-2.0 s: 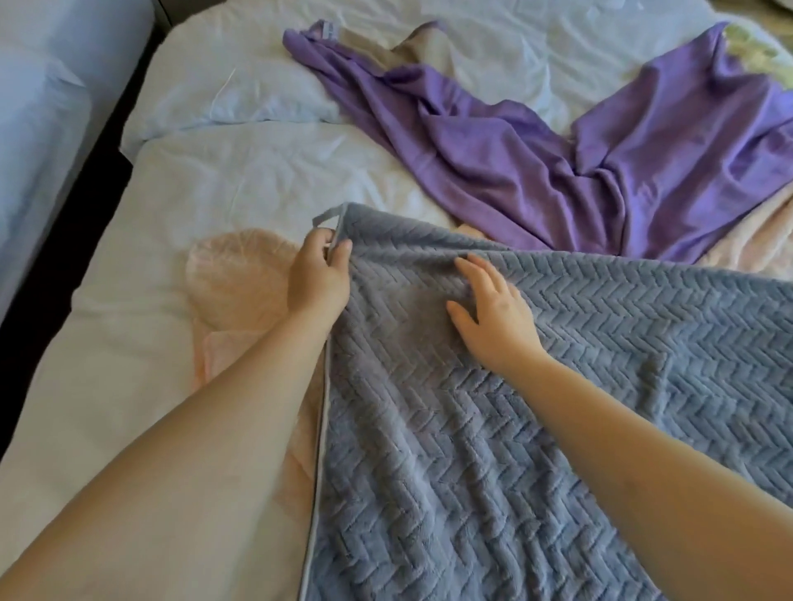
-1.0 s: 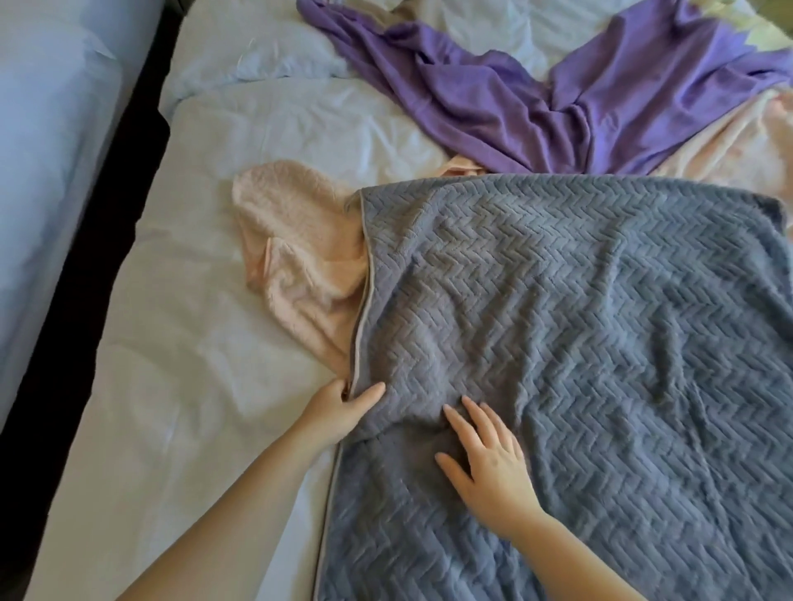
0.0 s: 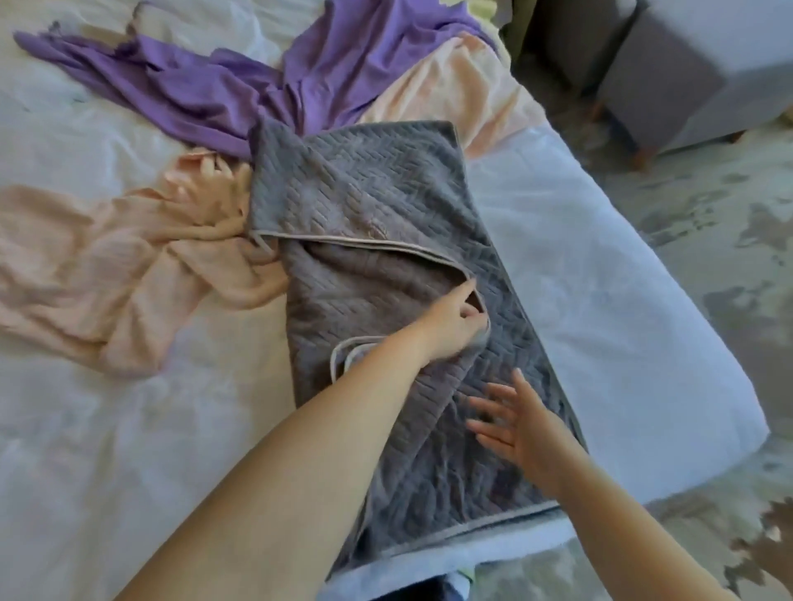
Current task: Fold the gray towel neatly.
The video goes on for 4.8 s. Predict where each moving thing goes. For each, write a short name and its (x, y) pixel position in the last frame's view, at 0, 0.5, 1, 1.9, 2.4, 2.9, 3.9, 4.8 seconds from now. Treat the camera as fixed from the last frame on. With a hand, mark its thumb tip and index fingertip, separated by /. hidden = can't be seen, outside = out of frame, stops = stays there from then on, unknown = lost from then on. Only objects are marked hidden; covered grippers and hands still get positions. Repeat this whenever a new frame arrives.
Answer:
gray herringbone towel: (409, 310) (411, 313) (403, 326) (417, 337) (417, 338) (415, 317) (403, 251) (395, 244)
left hand: (485, 315)/(471, 282) (375, 408)/(354, 418) (429, 539)/(414, 460) (327, 591)/(332, 524) (388, 522)/(378, 475) (381, 359)/(364, 338) (381, 99)/(389, 103) (299, 143)/(296, 143)
right hand: (507, 366)/(479, 385) (448, 373)/(453, 359) (492, 449)/(498, 441) (582, 463)/(583, 463) (524, 451)/(516, 416) (489, 339)/(498, 309) (416, 162)/(418, 148) (437, 126)/(443, 119)

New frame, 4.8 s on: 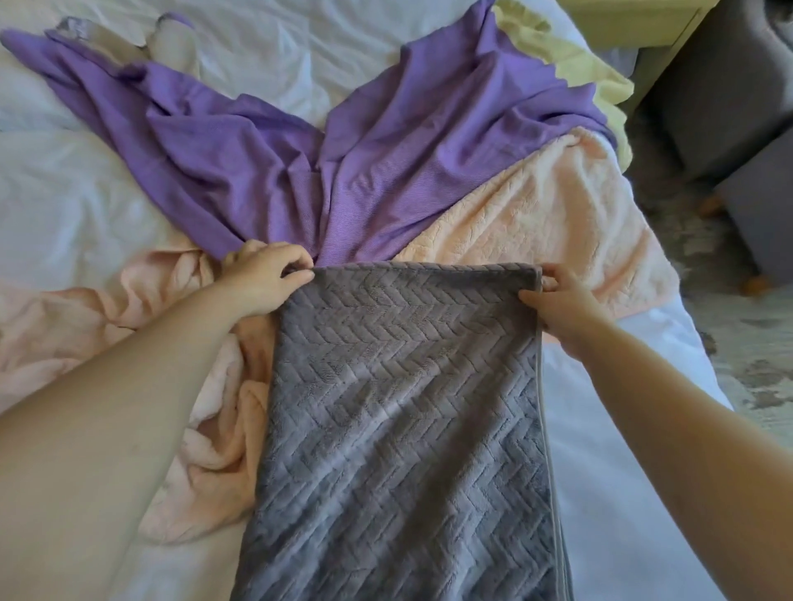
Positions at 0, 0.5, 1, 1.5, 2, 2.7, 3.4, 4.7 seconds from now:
gray herringbone towel: (409, 465) (407, 460) (401, 423) (396, 419) (396, 430) (409, 436) (402, 510) outside
left hand: (310, 270)/(308, 265) (307, 272)/(300, 273) (289, 216)/(278, 211) (282, 218)/(283, 233) (362, 303)/(349, 261) (397, 342)/(388, 295) (390, 473)/(384, 414) outside
right hand: (515, 286)/(525, 272) (518, 274)/(524, 279) (516, 214)/(523, 219) (507, 238)/(513, 235) (503, 246)/(515, 249) (526, 291)/(532, 307) (528, 420)/(538, 439) outside

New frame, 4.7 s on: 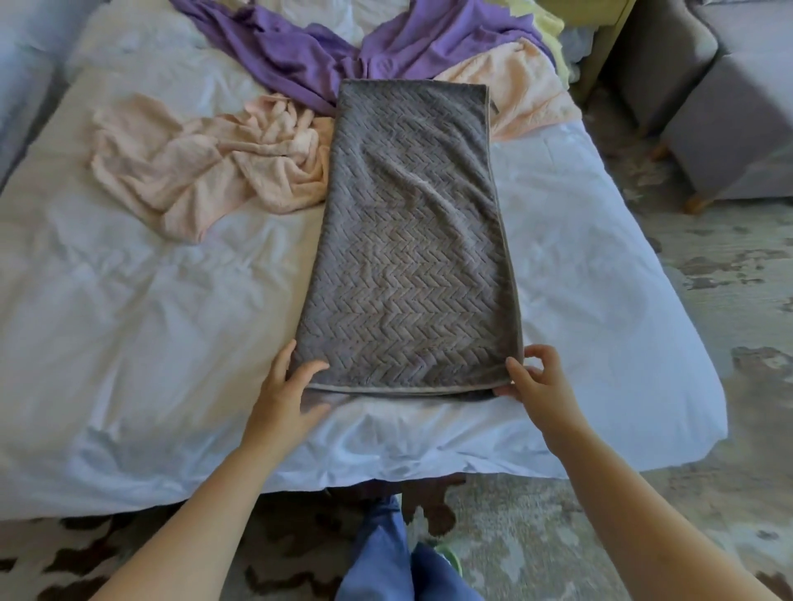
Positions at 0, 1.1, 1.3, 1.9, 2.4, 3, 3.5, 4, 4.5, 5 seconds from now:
gray herringbone towel: (413, 229) (410, 239) (405, 222) (409, 177) (408, 179) (410, 178) (411, 167) (423, 225) stops
left hand: (330, 404)/(327, 370) (288, 400)/(294, 383) (283, 359)/(282, 344) (314, 188)/(312, 188) (325, 186)/(316, 183) (364, 216)/(356, 197) (322, 234)/(313, 248) (329, 306)/(314, 310) (342, 248)/(331, 261) (337, 236)/(325, 249)
right hand: (508, 359)/(514, 359) (512, 378)/(522, 361) (499, 366)/(498, 349) (504, 207)/(504, 216) (489, 200)/(494, 213) (475, 225)/(489, 205) (501, 251)/(504, 261) (526, 313)/(538, 329) (515, 253)/(522, 262) (524, 233)/(526, 248)

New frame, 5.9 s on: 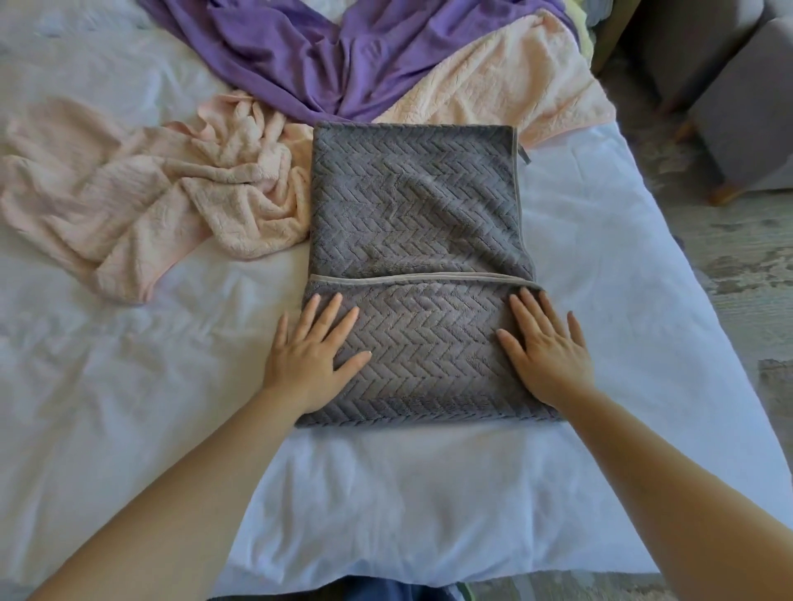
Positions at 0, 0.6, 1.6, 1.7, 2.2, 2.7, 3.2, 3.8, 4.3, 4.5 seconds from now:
gray herringbone towel: (421, 275) (428, 283) (430, 209) (425, 212) (417, 206) (424, 196) (416, 201) (419, 195) (418, 209) (418, 206)
left hand: (365, 351)/(352, 302) (317, 426)/(326, 383) (317, 112)/(324, 153) (315, 115)/(321, 159) (332, 131)/(329, 147) (373, 134)/(368, 112) (407, 171)/(403, 147) (395, 210)/(389, 182) (330, 242)/(314, 254) (325, 241)/(318, 243)
right hand: (501, 330)/(515, 294) (560, 411)/(554, 377) (550, 128)/(545, 150) (540, 128)/(536, 153) (509, 138)/(507, 156) (473, 129)/(475, 108) (434, 166)/(442, 143) (431, 200)/(442, 172) (511, 240)/(522, 245) (514, 242)/(523, 263)

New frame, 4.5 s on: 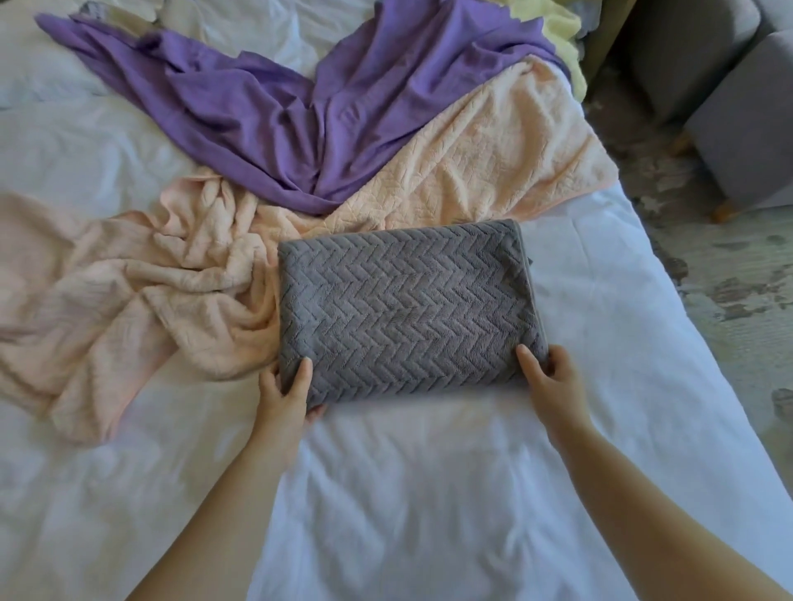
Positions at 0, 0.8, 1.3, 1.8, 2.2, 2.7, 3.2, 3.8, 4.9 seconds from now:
gray herringbone towel: (409, 310) (421, 344) (494, 412) (576, 448) (609, 454) (631, 469) (618, 471) (617, 468) (581, 411)
left hand: (307, 359)/(299, 358) (329, 317)/(305, 333) (388, 405)/(341, 374) (513, 484)/(512, 480) (622, 558)/(540, 508) outside/(522, 525) outside/(535, 568) (609, 583)/(575, 492) (485, 267)/(470, 291)
right hand: (517, 348)/(528, 368) (478, 388)/(478, 387) (560, 399)/(597, 384) (644, 492)/(700, 427) (718, 544)/(718, 498) outside/(728, 516) outside/(735, 572) (688, 546)/(690, 483) (618, 272)/(644, 264)

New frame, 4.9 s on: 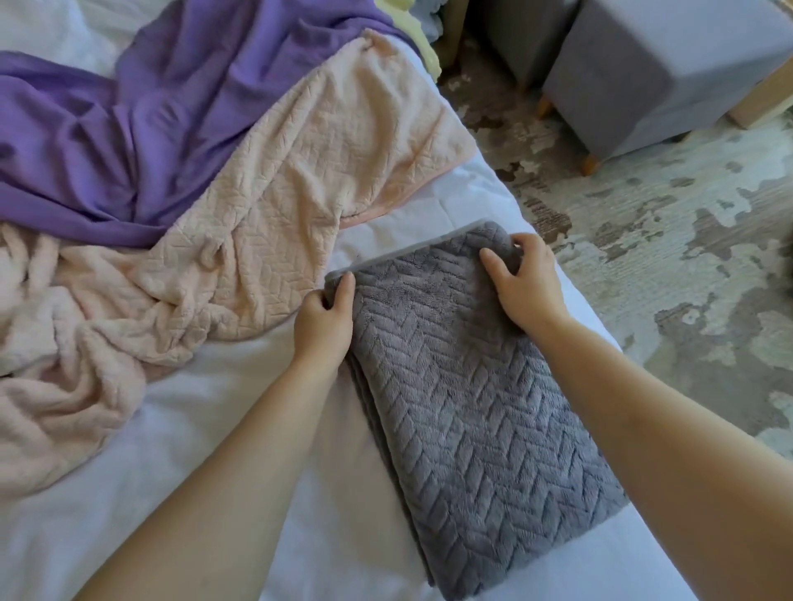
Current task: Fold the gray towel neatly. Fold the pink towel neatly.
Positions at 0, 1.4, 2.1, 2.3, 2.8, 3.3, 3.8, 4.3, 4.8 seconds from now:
gray herringbone towel: (477, 403) (455, 365) stops
pink towel: (167, 291) (167, 291) outside outside hidden hidden hidden hidden hidden
left hand: (347, 272)/(342, 300) (32, 520)/outside outside unknown
right hand: (483, 250)/(508, 235) (272, 398)/(272, 373) outside/(10, 347) outside unknown

